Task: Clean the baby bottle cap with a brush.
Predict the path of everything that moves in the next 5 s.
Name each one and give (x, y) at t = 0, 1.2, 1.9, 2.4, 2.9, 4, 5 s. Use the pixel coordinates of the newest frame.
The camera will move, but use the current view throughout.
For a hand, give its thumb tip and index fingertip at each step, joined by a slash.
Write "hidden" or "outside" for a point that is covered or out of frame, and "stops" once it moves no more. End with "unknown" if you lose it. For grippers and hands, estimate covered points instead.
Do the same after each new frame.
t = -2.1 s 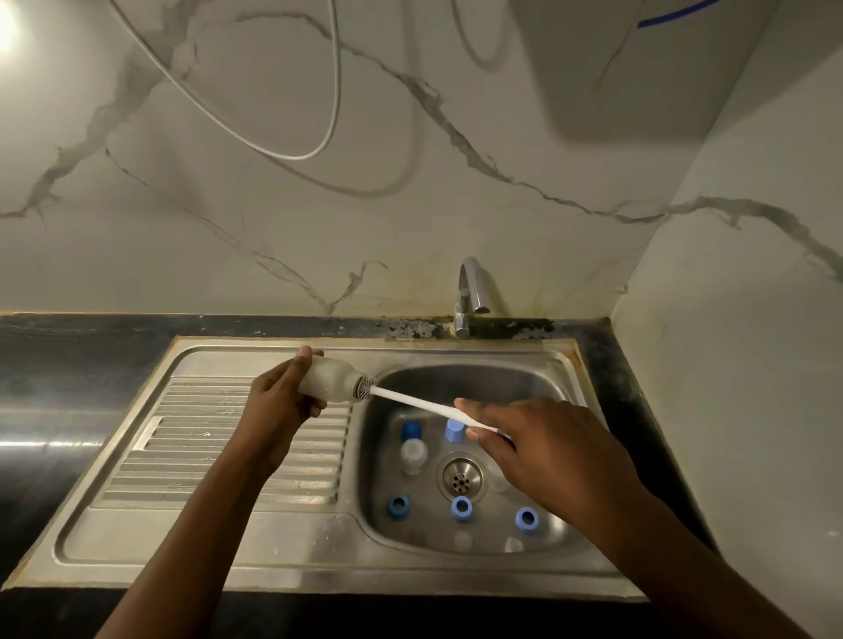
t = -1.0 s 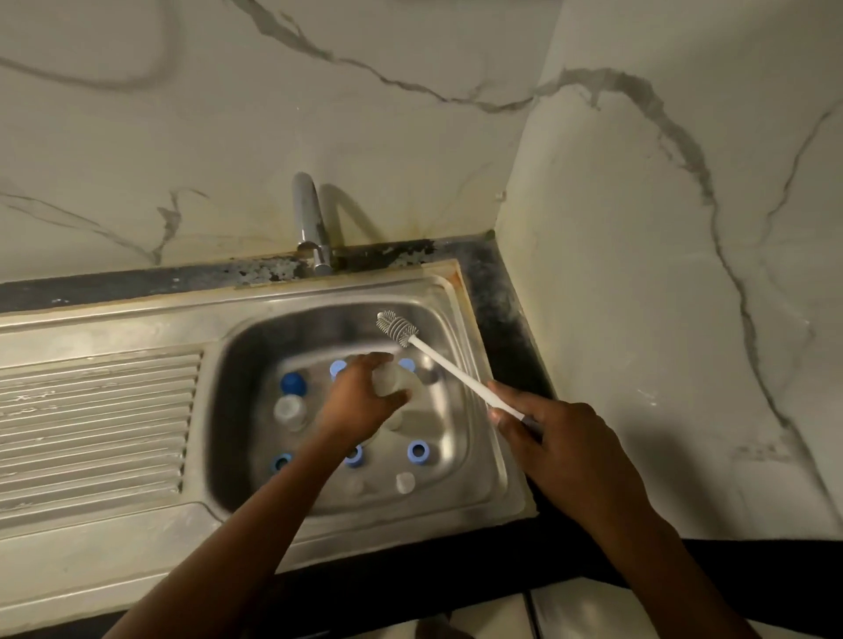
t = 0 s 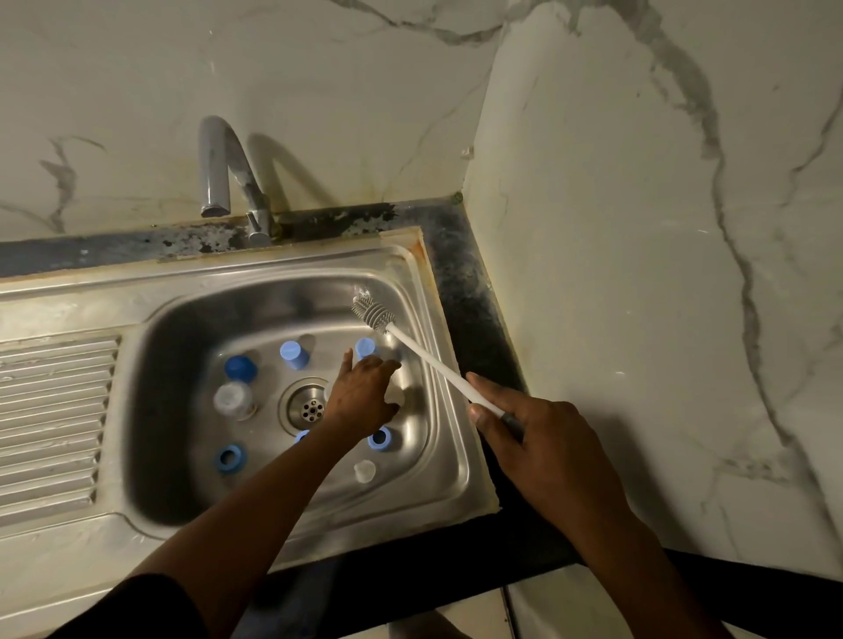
white bottle brush with grey bristles: (445, 372) (427, 373) (395, 366) (396, 361) (395, 359) (393, 373) (136, 398)
clear baby bottle body: (394, 386) (378, 391) (370, 382) (370, 382) (370, 382) (370, 382) hidden
clear baby bottle body: hidden hidden (322, 398) (328, 355) (331, 353) (321, 353) hidden
light blue bottle cap ring: (379, 437) (379, 437) (379, 437) (379, 437) (379, 437) (376, 436) (32, 346)
left hand: (397, 405)/(397, 362) (375, 417)/(380, 354) (314, 418)/(315, 391) (329, 373)/(333, 338) (338, 371)/(335, 334) (377, 437)/(360, 433) (53, 369)/(47, 330)
right hand: (478, 411)/(468, 366) (458, 412)/(453, 367) (426, 405)/(425, 362) (426, 399)/(428, 358) (426, 396)/(426, 356) (422, 410)/(423, 370) (201, 437)/(178, 388)

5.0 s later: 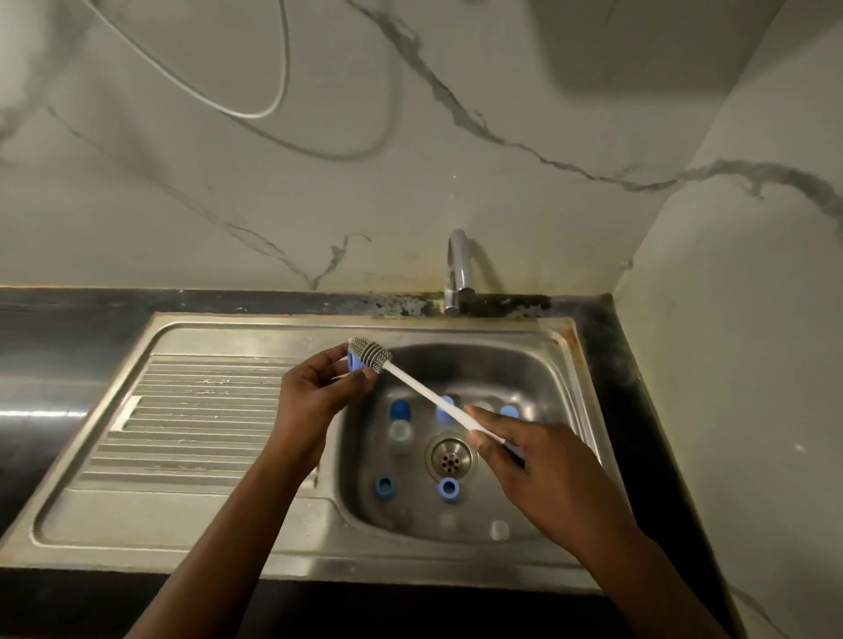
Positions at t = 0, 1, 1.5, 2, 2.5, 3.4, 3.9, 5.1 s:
white bottle brush with grey bristles: (440, 402) (363, 351) (368, 358) (354, 351) (351, 346) (334, 351) (340, 340) (338, 364)
light blue bottle cap ring: (356, 360) (281, 339) (272, 343) (239, 314) (259, 318) (229, 315) (239, 310) (215, 320)
left hand: (369, 376)/(362, 351) (316, 350)/(310, 319) (309, 358)/(301, 319) (254, 319)/(269, 305) (271, 322)/(297, 315) (241, 313)/(269, 309) (246, 311)/(285, 308) (227, 310)/(263, 307)
right hand: (478, 437)/(464, 401) (396, 386)/(398, 362) (401, 396)/(400, 354) (387, 394)/(384, 348) (376, 382)/(377, 342) (365, 392)/(362, 344) (368, 381)/(370, 333) (371, 400)/(366, 355)

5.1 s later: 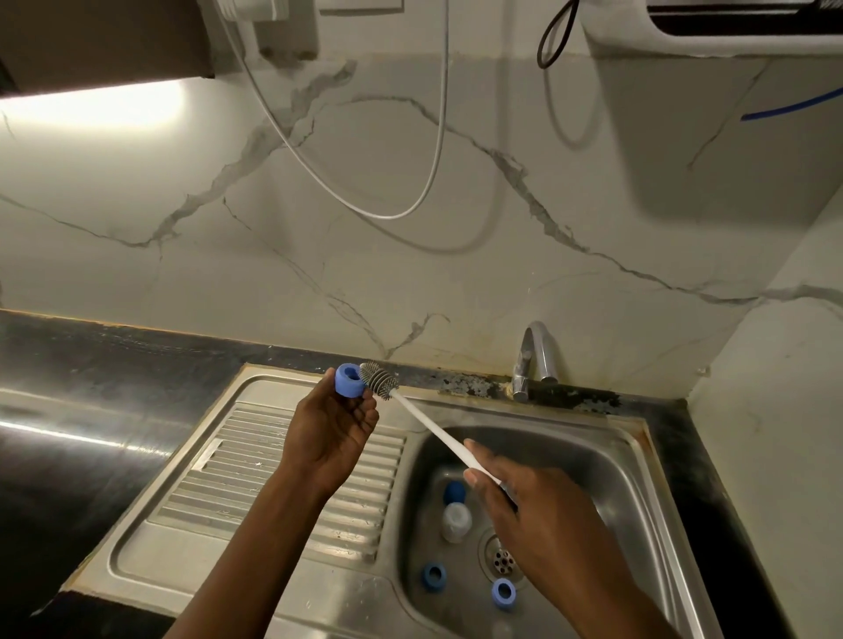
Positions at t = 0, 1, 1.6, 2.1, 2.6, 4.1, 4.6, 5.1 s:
white bottle brush with grey bristles: (443, 435) (432, 432) (445, 440) (451, 442) (449, 449) (451, 442) (449, 461) (461, 454)
light blue bottle cap ring: (349, 381) (363, 395) (373, 400) (368, 402) (363, 385) (372, 392) (375, 398) (380, 401)
left hand: (341, 372)/(369, 373) (354, 378)/(382, 391) (364, 384)/(392, 399) (357, 387)/(386, 402) (358, 380)/(377, 384) (365, 390)/(378, 394) (362, 399)/(371, 403) (372, 399)/(382, 404)
right hand: (475, 474)/(465, 430) (461, 466)/(452, 428) (475, 473)/(466, 431) (485, 472)/(474, 433) (490, 483)/(478, 441) (489, 471)/(474, 447) (480, 484)/(469, 451) (495, 478)/(483, 459)

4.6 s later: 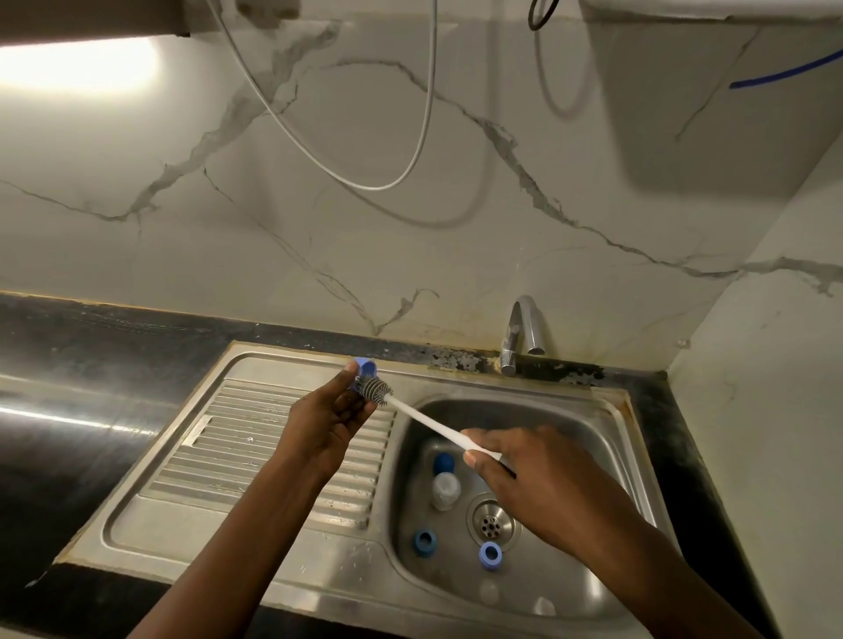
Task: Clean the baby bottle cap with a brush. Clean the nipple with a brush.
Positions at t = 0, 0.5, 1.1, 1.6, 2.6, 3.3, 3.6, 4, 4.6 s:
white bottle brush with grey bristles: (439, 427) (451, 421) (481, 419) (564, 459) (646, 531) (641, 524) (629, 510) (578, 476) (484, 445)
light blue bottle cap ring: (365, 369) (370, 373) (399, 366) (455, 393) (546, 552) (543, 564) stops
clear silicone nipple: (544, 607) (544, 607) (544, 607) (544, 607) (544, 607) (538, 612) (526, 552) (475, 443) (397, 385)
left hand: (353, 370)/(362, 375) (362, 370)/(372, 376) (394, 361)/(402, 368) (456, 388)/(453, 394) (556, 568)/(540, 546) (556, 611)/(532, 600) (531, 551)/(525, 545) (466, 447)/(471, 445) (396, 366)/(401, 378)
right hand: (469, 448)/(458, 418) (483, 442)/(471, 426) (517, 444)/(508, 417) (595, 493)/(582, 472) (683, 568)/(664, 541) (682, 561)/(661, 537) (665, 545)/(649, 522) (611, 510)/(595, 486) (519, 479)/(506, 452)

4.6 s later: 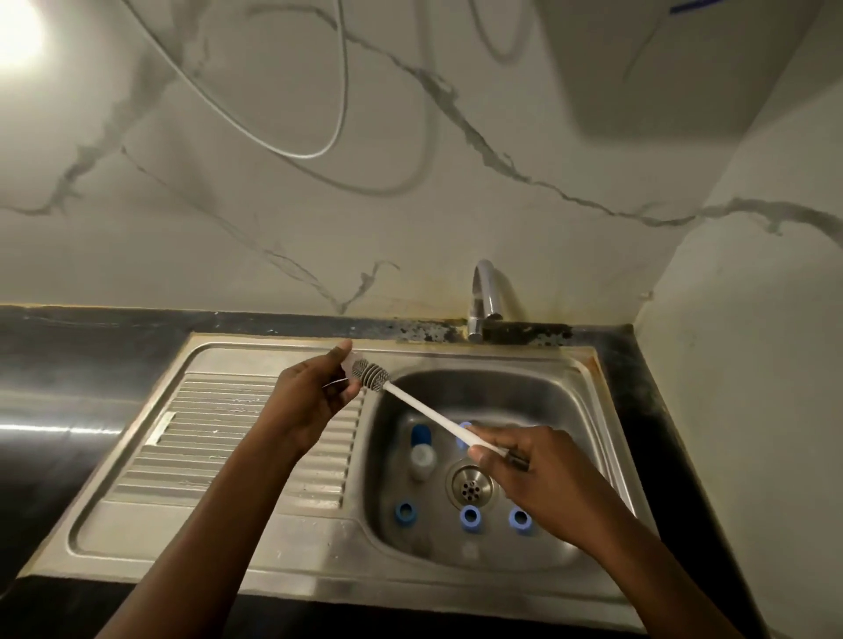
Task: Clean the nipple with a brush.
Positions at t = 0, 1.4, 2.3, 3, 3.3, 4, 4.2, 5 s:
white bottle brush with grey bristles: (440, 419) (406, 428) (416, 430) (422, 419) (430, 437) (455, 400) (450, 386) (430, 379)
clear silicone nipple: (353, 365) (319, 341) (332, 348) (341, 355) (344, 352) (327, 354) (340, 355) (359, 350)
left hand: (348, 346)/(357, 357) (303, 325)/(332, 332) (318, 332)/(345, 340) (329, 343)/(348, 350) (329, 336)/(355, 343) (318, 338)/(336, 336) (335, 342)/(339, 340) (349, 338)/(365, 333)
right hand: (476, 449)/(463, 423) (430, 431)/(404, 449) (434, 432)/(409, 458) (442, 434)/(433, 441) (448, 439)/(429, 470) (480, 426)/(478, 392) (475, 414)/(470, 385) (451, 410)/(445, 394)

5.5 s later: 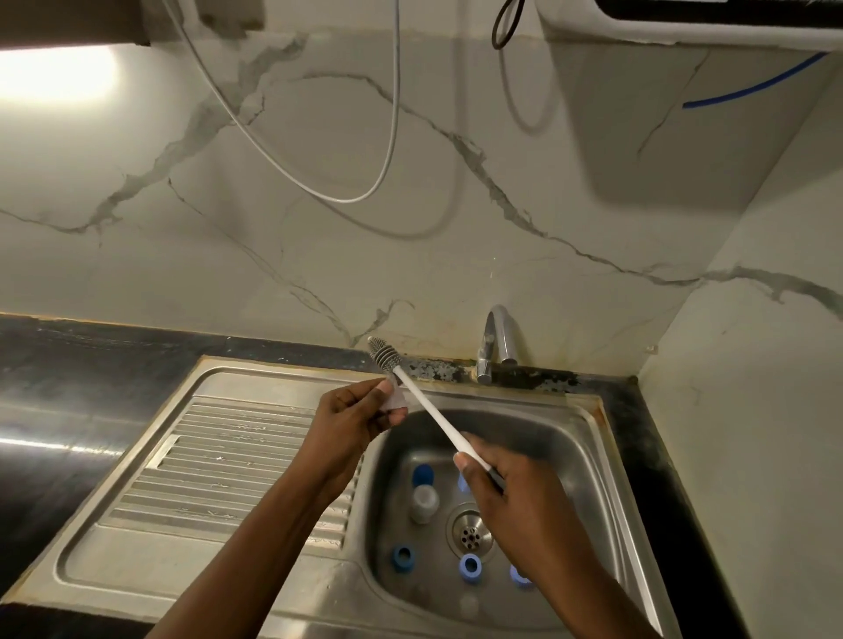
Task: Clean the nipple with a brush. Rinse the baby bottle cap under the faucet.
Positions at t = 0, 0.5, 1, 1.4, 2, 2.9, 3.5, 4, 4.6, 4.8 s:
white bottle brush with grey bristles: (444, 424) (444, 443) (443, 448) (453, 434) (461, 438) (573, 491) (656, 547) (675, 552) stops
clear silicone nipple: (393, 398) (380, 389) (383, 396) (382, 387) (391, 400) (493, 507) (514, 568) (528, 608) (551, 601) (551, 601)
left hand: (383, 384)/(400, 385) (376, 391)/(384, 384) (380, 395)/(391, 389) (371, 391)/(380, 380) (381, 390)/(392, 387) (488, 496)/(489, 497) (530, 606)/(523, 589) (526, 615)/(517, 599) (528, 566)/(518, 559) (518, 552)/(516, 549)
right hand: (464, 456)/(456, 443) (462, 472)/(451, 473) (464, 479)/(452, 461) (474, 465)/(465, 462) (483, 475)/(471, 464) (593, 534)/(580, 523) (680, 603)/(673, 593) (681, 588)/(684, 574) (684, 582)/(693, 562) (685, 585)/(692, 560)

